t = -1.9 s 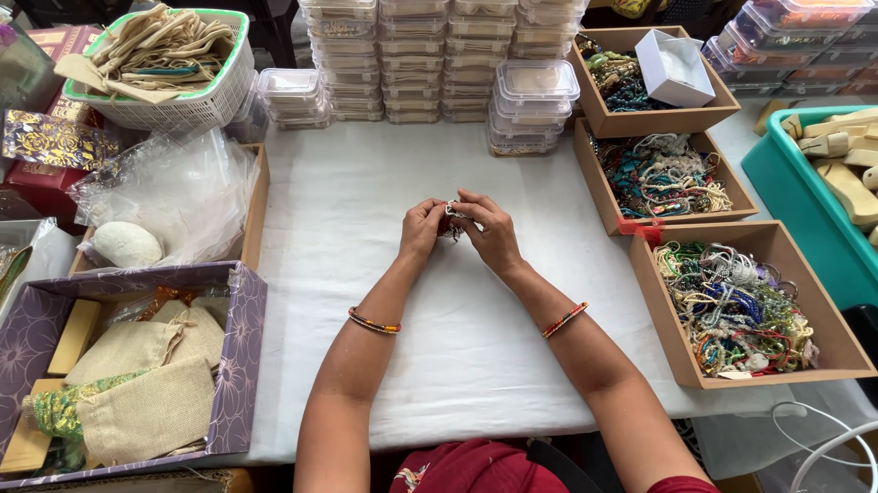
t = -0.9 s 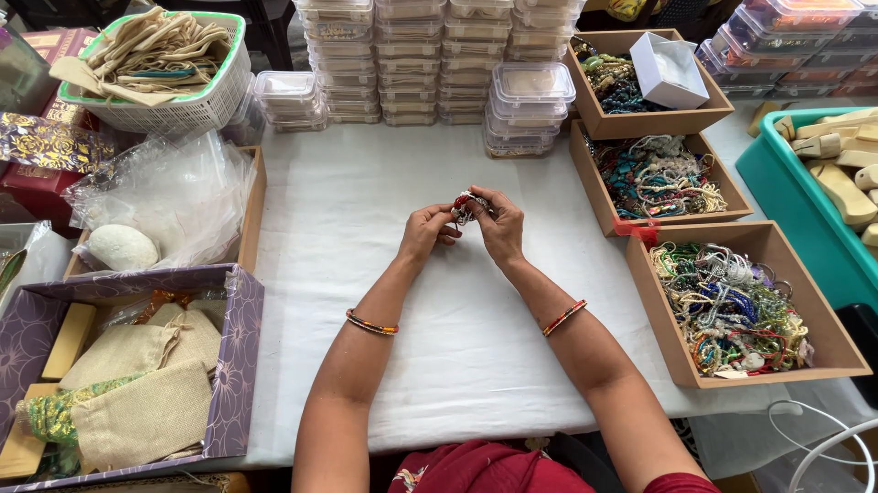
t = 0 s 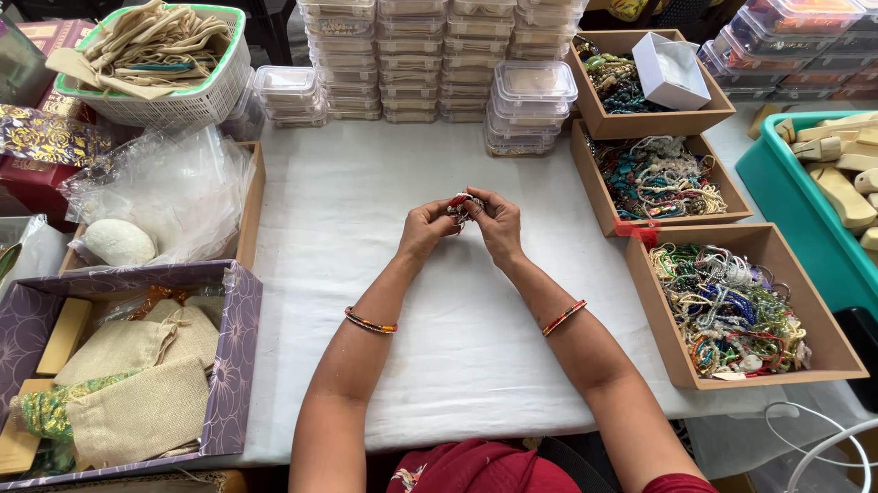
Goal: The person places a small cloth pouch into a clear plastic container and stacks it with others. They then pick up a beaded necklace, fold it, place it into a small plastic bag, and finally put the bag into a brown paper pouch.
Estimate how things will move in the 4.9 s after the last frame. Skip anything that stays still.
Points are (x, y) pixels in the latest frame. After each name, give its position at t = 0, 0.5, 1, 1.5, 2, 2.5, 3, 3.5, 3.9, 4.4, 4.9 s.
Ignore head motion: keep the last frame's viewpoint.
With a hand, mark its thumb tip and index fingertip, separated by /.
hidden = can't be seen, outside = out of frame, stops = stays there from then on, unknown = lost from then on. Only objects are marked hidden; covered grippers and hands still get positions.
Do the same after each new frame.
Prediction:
red and white beaded necklace: (460, 210) (459, 209) (456, 208) (456, 203) (463, 201) (459, 211) (459, 215) (455, 223) (455, 224) (458, 230) (447, 217)
small clear plastic bag: hidden hidden hidden hidden hidden (208, 137) (242, 97) (433, 192) (425, 177) (442, 209) (447, 215)
left hand: (451, 214)/(460, 202) (453, 216)/(454, 203) (445, 212)/(451, 202) (443, 211)/(449, 198) (446, 209)/(460, 182) (221, 151)/(207, 146) (227, 108)/(224, 105) (424, 204)/(422, 193) (428, 205)/(419, 203) (428, 199)/(418, 201) (445, 223)/(450, 206)
right hand: (467, 202)/(466, 187) (470, 201)/(466, 190) (467, 202)/(456, 198) (469, 200)/(462, 195) (474, 195)/(470, 189) (465, 204)/(463, 197) (464, 206)/(461, 201) (455, 219)/(447, 195) (458, 220)/(448, 196) (461, 222)/(459, 217) (464, 214)/(461, 203)

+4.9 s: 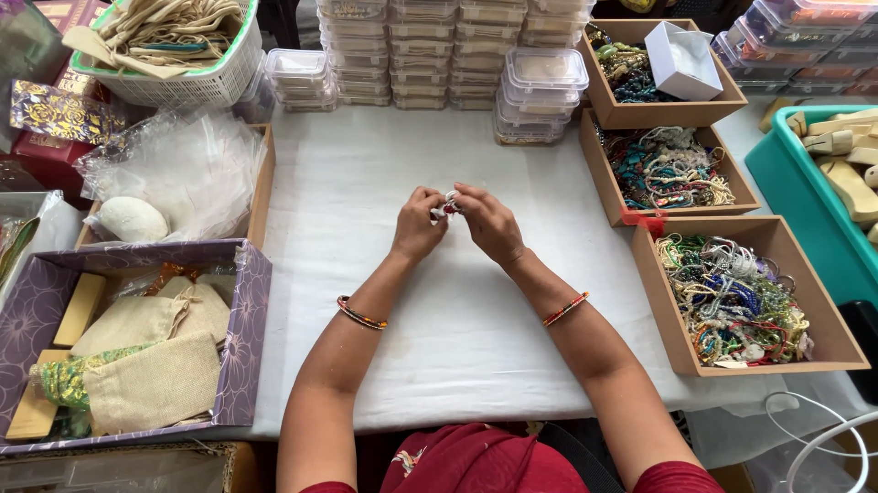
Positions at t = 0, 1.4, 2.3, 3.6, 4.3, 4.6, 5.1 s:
red and white beaded necklace: (444, 208) (453, 218) (439, 230) (459, 231) (468, 218) (475, 213) (477, 209)
small clear plastic bag: (444, 207) (458, 192) (452, 206) (448, 227) (471, 219) (478, 199) (483, 197)
left hand: (443, 215)/(449, 197) (450, 207)/(461, 197) (447, 204)/(445, 206) (431, 218)/(447, 207) (461, 214)/(458, 210) (356, 146)/(335, 143) (162, 335)/(128, 322)
right hand: (461, 206)/(458, 194) (477, 179)/(491, 172) (474, 208)/(469, 192) (473, 234)/(467, 218) (464, 221)/(466, 201) (489, 193)/(489, 195) (494, 189)/(495, 194)

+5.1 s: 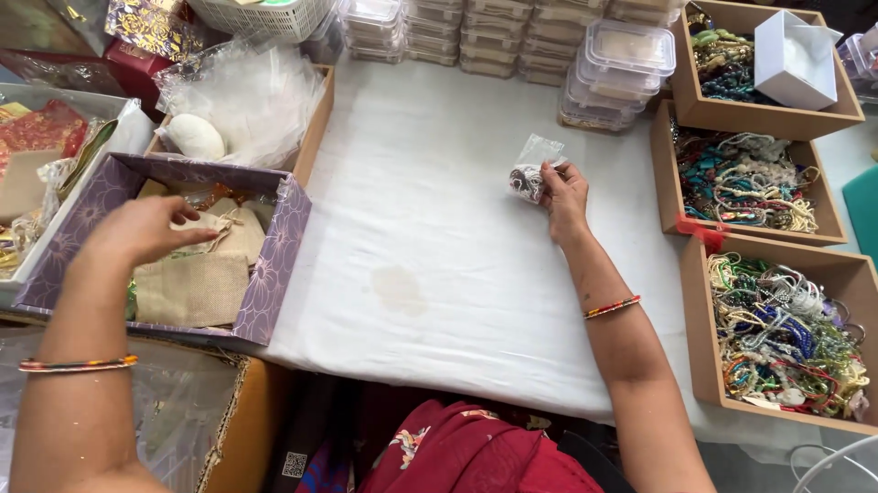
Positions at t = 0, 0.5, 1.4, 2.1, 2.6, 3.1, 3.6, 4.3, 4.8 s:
red and white beaded necklace: (524, 179) (522, 185) (531, 179) (523, 222) (522, 219) (536, 187) (500, 182) (572, 156) (539, 183)
small clear plastic bag: (532, 168) (528, 171) (537, 164) (517, 212) (523, 217) (539, 168) (515, 169) (581, 159) (550, 187)
small beige cloth pouch: (196, 233) (163, 139) (486, 143) (496, 150) (497, 151) (501, 137) (510, 145) stops
left hand: (217, 239)/(192, 222) (152, 96)/(152, 100) (501, 180)/(505, 166) (498, 181)/(517, 163) (502, 193)/(524, 177) (500, 163)/(502, 145) (512, 190)/(508, 178) (531, 199)/(530, 175) (513, 174)/(513, 171)
right hand: (546, 163)/(546, 167) (541, 167)/(541, 168) (550, 160)/(547, 160) (517, 195)/(519, 192) (525, 186)/(535, 188) (543, 175)/(565, 150) (518, 184)/(558, 146) (590, 157)/(600, 141) (557, 174)/(558, 164)

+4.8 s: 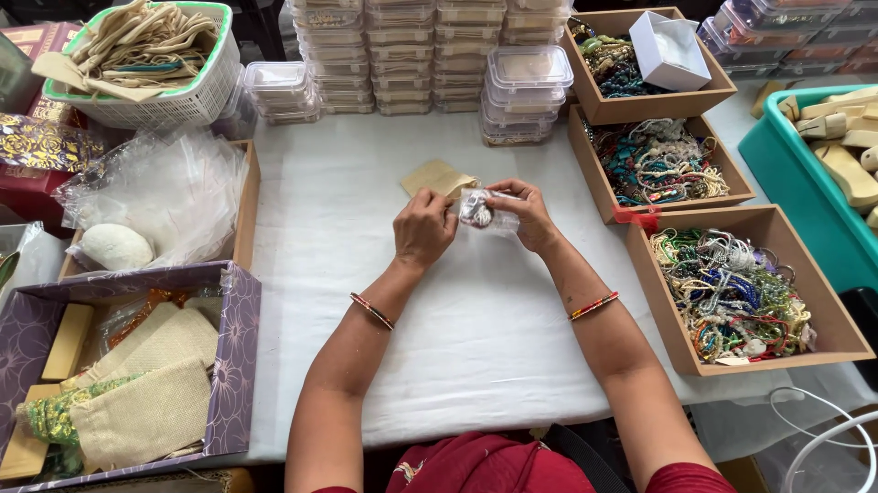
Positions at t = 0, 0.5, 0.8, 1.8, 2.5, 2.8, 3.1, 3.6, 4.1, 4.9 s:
red and white beaded necklace: (475, 211) (465, 219) (466, 216) (466, 212) (457, 218) hidden hidden hidden hidden hidden
small clear plastic bag: (486, 212) (474, 223) (476, 219) (472, 217) (461, 229) (453, 211) (448, 216) hidden hidden hidden
small beige cloth pouch: (436, 183) (434, 187) (434, 186) (428, 185) (423, 187) (424, 186) (426, 189) (427, 183) (429, 184) (409, 179)
left hand: (448, 208)/(446, 206) (441, 211)/(443, 206) (447, 213)/(441, 203) (446, 219)/(460, 198) (446, 224)/(455, 201) (450, 220)/(456, 197) (445, 220)/(455, 199) (442, 217)/(454, 198) (436, 216)/(451, 195) (414, 206)/(411, 195)
right hand: (489, 200)/(487, 189) (475, 210)/(474, 201) (478, 206)/(476, 196) (476, 200)/(485, 201) (464, 246)/(461, 210) (459, 212)/(460, 209) (455, 235)/(457, 217) (449, 239)/(448, 210) (438, 244)/(441, 204) (448, 197)/(451, 159)

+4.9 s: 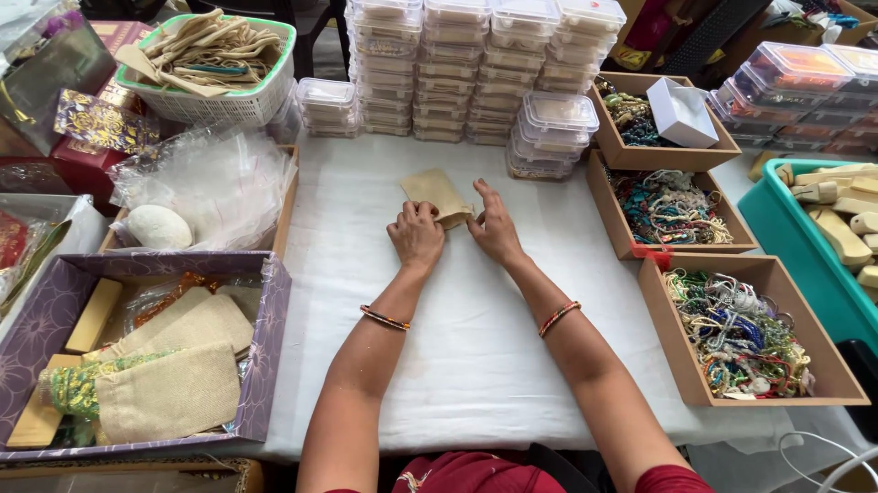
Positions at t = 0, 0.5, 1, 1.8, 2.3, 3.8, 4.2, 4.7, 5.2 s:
small beige cloth pouch: (435, 196) (456, 206) (459, 206) (463, 208) (460, 204) (459, 234) (458, 233) (460, 223) (461, 232)
left hand: (434, 223)/(433, 212) (446, 218)/(440, 211) (461, 240)/(451, 210) (444, 231)/(447, 220) (454, 224)/(454, 222) (457, 232)/(460, 210) (455, 229)/(452, 215) (460, 233)/(461, 220) (462, 232)/(460, 224)
right hand: (469, 217)/(475, 181) (473, 214)/(479, 204) (481, 230)/(481, 207) (487, 215)/(483, 212) (467, 228)/(468, 223) (465, 225)/(462, 238) (462, 230)/(468, 222) (467, 230)/(476, 227) (470, 221)/(478, 222)

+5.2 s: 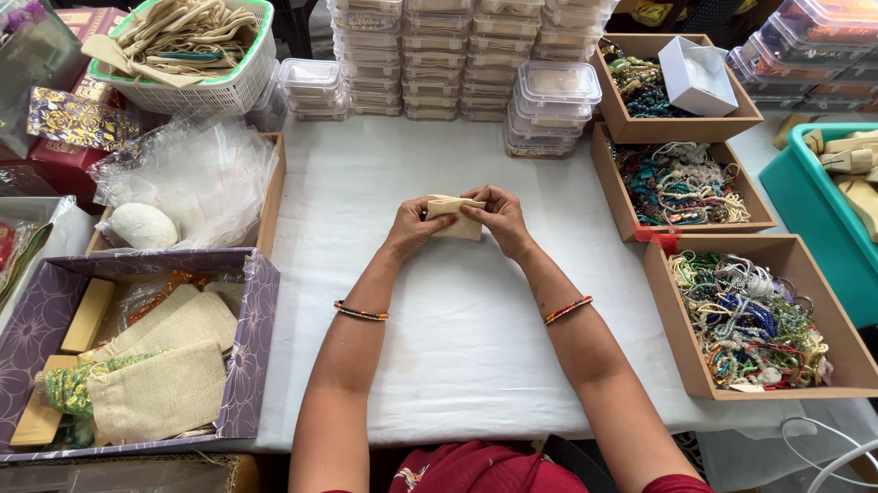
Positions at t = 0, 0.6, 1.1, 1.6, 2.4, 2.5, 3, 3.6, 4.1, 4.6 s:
small beige cloth pouch: (456, 218) (456, 223) (454, 215) (459, 214) (466, 228) (468, 230) (465, 221) (464, 210) (460, 205) (451, 195)
left hand: (456, 218)/(455, 209) (456, 215)/(437, 194) (446, 201)/(436, 183) (442, 200)/(438, 184) (461, 223)/(457, 213) (461, 227)/(466, 219) (457, 219)/(468, 201) (459, 221)/(458, 189) (453, 216)/(454, 187) (442, 204)/(437, 178)
right hand: (464, 207)/(473, 207) (465, 203)/(472, 185) (473, 195)/(475, 178) (475, 193)/(485, 176) (477, 195)/(485, 182) (477, 193)/(485, 185) (474, 198)/(475, 189) (471, 197)/(477, 175) (460, 216)/(458, 201) (445, 236)/(457, 183)

